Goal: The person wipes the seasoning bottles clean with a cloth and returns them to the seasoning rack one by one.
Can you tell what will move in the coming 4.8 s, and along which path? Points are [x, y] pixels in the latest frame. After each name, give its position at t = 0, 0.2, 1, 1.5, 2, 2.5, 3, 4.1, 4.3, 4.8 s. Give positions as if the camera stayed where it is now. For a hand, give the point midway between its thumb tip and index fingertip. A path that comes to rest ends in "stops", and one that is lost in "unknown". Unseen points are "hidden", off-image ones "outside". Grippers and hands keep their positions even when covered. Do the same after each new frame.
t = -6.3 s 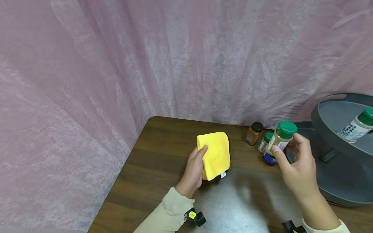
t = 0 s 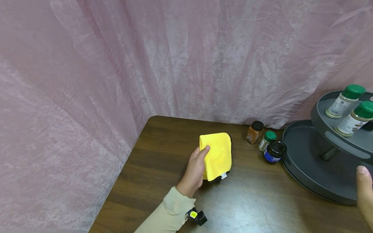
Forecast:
dark jar with blue label: [274, 152] [274, 152] [274, 152] [274, 152] [274, 152] [274, 151] [275, 152] [259, 154] [247, 157] [232, 165]
left hand: [209, 144] [209, 144] [209, 144] [208, 143] [208, 143] [206, 142] [205, 142] [211, 147] [213, 148] [219, 152]

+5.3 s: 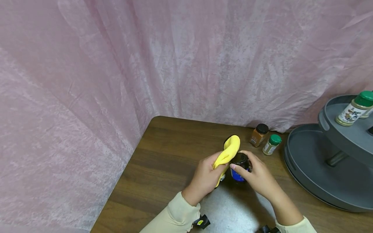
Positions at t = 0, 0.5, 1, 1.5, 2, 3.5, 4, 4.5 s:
dark jar with blue label: [240, 167] [242, 172] [237, 177] [236, 174] [236, 173] [236, 169] [244, 162] [241, 168]
left hand: [227, 158] [233, 162] [232, 164] [229, 161] [226, 158] [224, 154] [225, 155] [229, 158]
right hand: [231, 159] [234, 161] [228, 167] [226, 166] [227, 163] [225, 166] [235, 156] [230, 160]

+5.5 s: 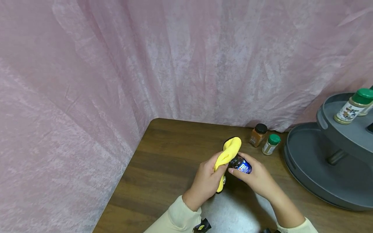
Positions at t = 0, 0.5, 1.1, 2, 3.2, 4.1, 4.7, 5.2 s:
yellow cloth: [227, 156] [223, 157] [222, 162] [228, 155] [222, 154] [224, 155] [221, 154] [225, 155]
dark jar with blue label: [240, 166] [237, 166] [240, 160] [243, 156] [235, 159] [237, 158] [233, 157] [239, 154]
right hand: [229, 160] [228, 163] [233, 154] [243, 149] [233, 155] [234, 153] [233, 154] [239, 150]

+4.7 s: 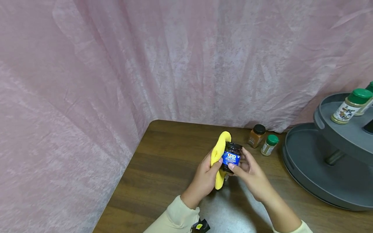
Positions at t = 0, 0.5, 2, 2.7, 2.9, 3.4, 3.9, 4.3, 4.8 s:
dark jar with blue label: [231, 157] [237, 154] [240, 150] [234, 155] [233, 155] [240, 151] [237, 152] [234, 152] [238, 151]
right hand: [231, 155] [238, 151] [242, 147] [235, 150] [234, 150] [241, 147] [239, 149] [235, 151] [239, 150]

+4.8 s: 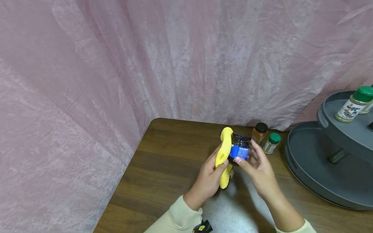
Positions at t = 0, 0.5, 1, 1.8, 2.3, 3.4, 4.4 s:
dark jar with blue label: [240, 150] [242, 149] [235, 151] [241, 149] [232, 151] [234, 149] [239, 147]

